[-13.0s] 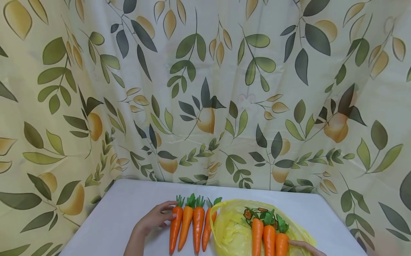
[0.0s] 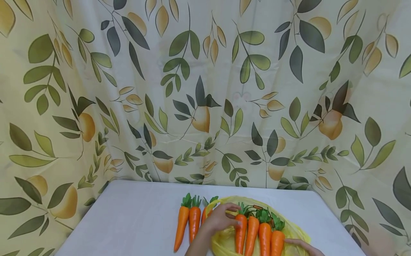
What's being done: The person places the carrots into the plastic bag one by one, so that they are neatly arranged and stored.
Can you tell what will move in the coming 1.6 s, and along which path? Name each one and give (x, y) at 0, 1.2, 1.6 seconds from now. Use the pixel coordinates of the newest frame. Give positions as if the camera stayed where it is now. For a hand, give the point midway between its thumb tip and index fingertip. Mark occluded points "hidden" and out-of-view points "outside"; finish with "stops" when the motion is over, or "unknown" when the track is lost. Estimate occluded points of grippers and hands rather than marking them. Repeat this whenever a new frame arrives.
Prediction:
left hand: (248, 216) (233, 208) (225, 204)

